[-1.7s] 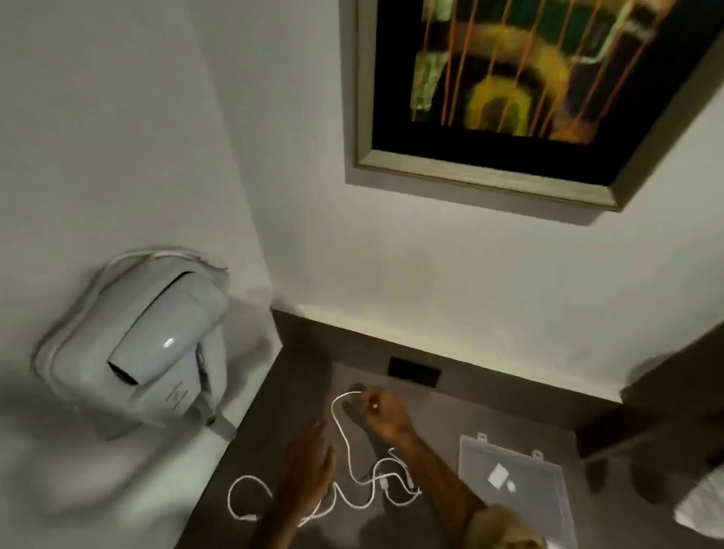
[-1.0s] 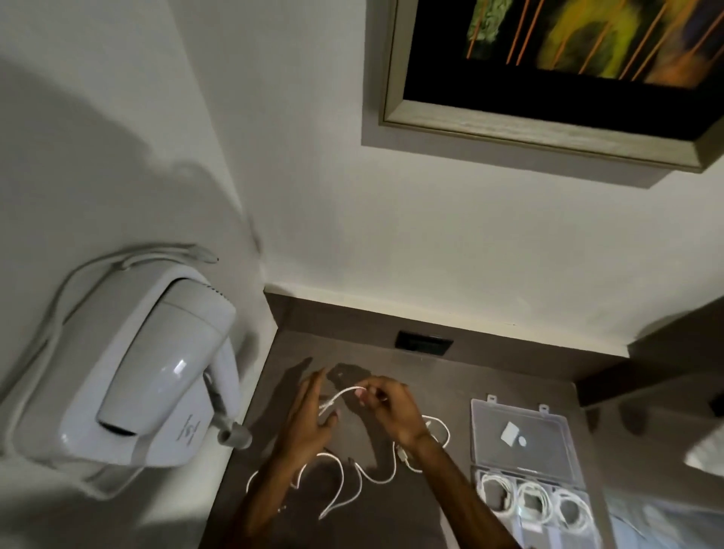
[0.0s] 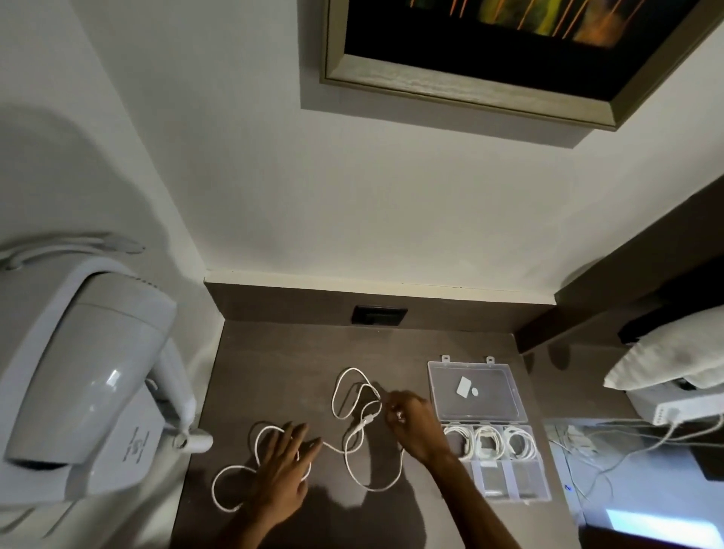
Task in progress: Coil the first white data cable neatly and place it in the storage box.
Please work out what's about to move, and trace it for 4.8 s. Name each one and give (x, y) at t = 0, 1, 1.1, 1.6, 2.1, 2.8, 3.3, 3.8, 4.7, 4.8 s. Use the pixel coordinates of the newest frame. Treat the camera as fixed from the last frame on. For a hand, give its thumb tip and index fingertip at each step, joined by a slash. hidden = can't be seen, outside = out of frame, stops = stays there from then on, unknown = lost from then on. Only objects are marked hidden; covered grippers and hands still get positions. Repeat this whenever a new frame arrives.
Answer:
white data cable: (362, 428) (391, 356) (392, 357) (391, 354) (367, 374) (376, 335) (412, 355) (385, 337) (372, 334) (412, 363)
left hand: (298, 520)/(313, 468) (381, 377)/(392, 376) (380, 376)/(388, 378) (397, 412)/(407, 388) (348, 328)/(344, 282) (380, 317)/(392, 295) (380, 310)/(439, 343) (383, 312)/(423, 316) (379, 319)/(391, 316) (408, 359)/(416, 332)
right hand: (393, 415)/(383, 409) (404, 348)/(389, 338) (407, 347)/(395, 338) (408, 327)/(398, 326) (391, 405)/(391, 408) (382, 392)/(383, 389) (430, 310)/(428, 313) (399, 379)/(398, 375) (424, 372)/(428, 370) (453, 316)/(447, 322)

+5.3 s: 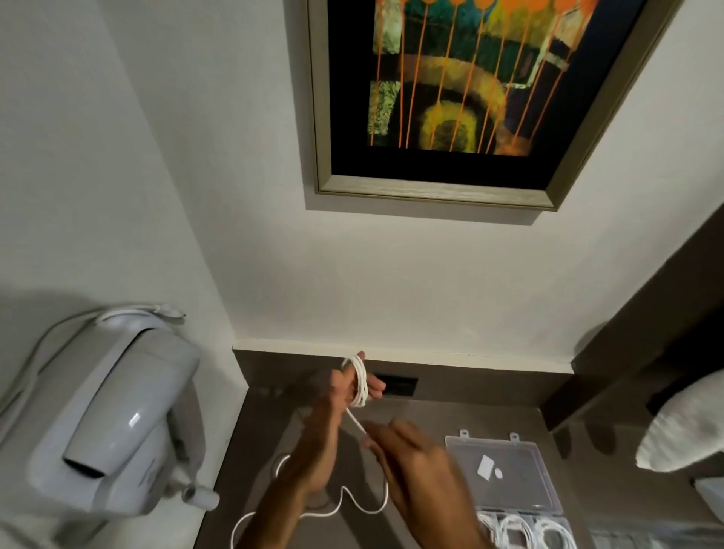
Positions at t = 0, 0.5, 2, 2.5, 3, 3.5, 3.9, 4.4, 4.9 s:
white data cable: (359, 381) (401, 415) (407, 417) (413, 427) (439, 440) (464, 483) (493, 543) outside outside
left hand: (347, 372)/(380, 370) (397, 413)/(421, 417) (406, 416)/(400, 402) (400, 414)/(407, 422) (424, 427)/(427, 421) (450, 485)/(463, 444) outside/(473, 522) outside outside
right hand: (362, 446)/(355, 434) (400, 388)/(394, 385) (410, 418)/(404, 396) (419, 416)/(416, 414) (440, 445)/(437, 433) (465, 504)/(465, 482) outside/(503, 539) outside outside

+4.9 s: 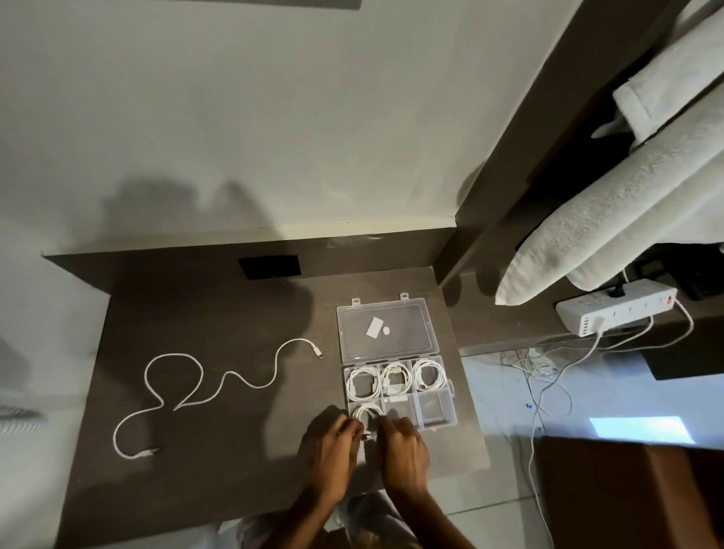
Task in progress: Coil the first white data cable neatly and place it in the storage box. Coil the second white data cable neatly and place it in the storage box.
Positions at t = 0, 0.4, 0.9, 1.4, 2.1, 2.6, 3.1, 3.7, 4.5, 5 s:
white data cable: (198, 402) (198, 402) (205, 368) (247, 381) (243, 381) (230, 335) (245, 298) (251, 294) (247, 292) (234, 301)
left hand: (361, 432)/(364, 428) (357, 455)/(360, 439) (138, 463)/(133, 448) (121, 458)/(105, 454) (160, 380)/(167, 350) (137, 316)/(120, 272) (86, 332)/(181, 290) outside/(185, 290) (9, 302)/(191, 279) outside/(189, 289)
right hand: (377, 432)/(373, 417) (359, 446)/(357, 427) (163, 410)/(150, 401) (141, 416)/(131, 402) (186, 331)/(171, 331) (169, 374)/(173, 372) (203, 284)/(177, 297) (210, 256)/(196, 271) (198, 270)/(183, 293) (164, 246)/(168, 254)

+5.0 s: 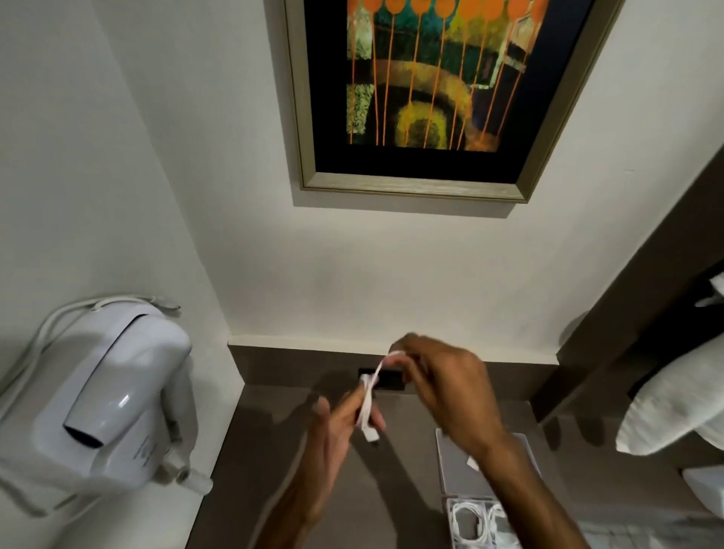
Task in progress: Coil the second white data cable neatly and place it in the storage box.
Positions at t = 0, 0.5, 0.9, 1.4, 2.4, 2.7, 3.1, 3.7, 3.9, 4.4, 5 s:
white data cable: (368, 404) (345, 394) (387, 382) (396, 414) (474, 441) (502, 461) (516, 492) outside stops
left hand: (340, 392)/(387, 384) (336, 370)/(370, 372) (385, 388)/(395, 368) (387, 405)/(415, 407) (468, 425)/(469, 419) (484, 448)/(482, 413) (504, 493)/(502, 478) outside/(508, 541) outside outside outside
right hand: (395, 351)/(393, 357) (350, 441)/(340, 424) (380, 421)/(376, 413) (394, 400)/(390, 390) (483, 448)/(477, 438) (505, 457)/(494, 456) (528, 496)/(527, 485) outside outside outside outside

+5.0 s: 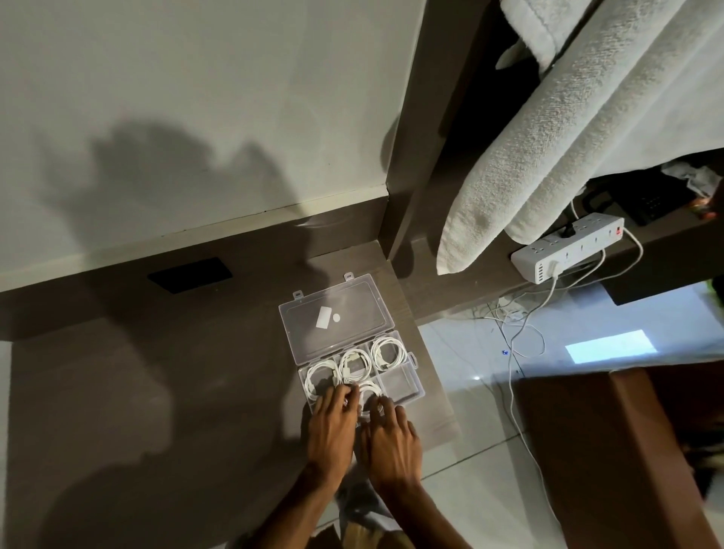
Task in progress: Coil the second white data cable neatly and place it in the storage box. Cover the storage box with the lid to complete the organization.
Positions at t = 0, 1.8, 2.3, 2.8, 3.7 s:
white data cable: (322, 423) (322, 423) (322, 423) (322, 423) (315, 292)
white data cable: (369, 396) (349, 364) (349, 364) (349, 364) (345, 286)
clear plastic storage box with hinged lid: (348, 349) (344, 344) (347, 346) (348, 347) (345, 280)
left hand: (357, 446)/(356, 403) (258, 294)/(286, 300) (315, 381)/(303, 347) (334, 409)/(309, 367) (315, 317)/(305, 288)
right hand: (357, 423)/(371, 396) (376, 381)/(394, 342) (384, 375)/(389, 345) (391, 365)/(396, 347) (373, 292)/(382, 271)

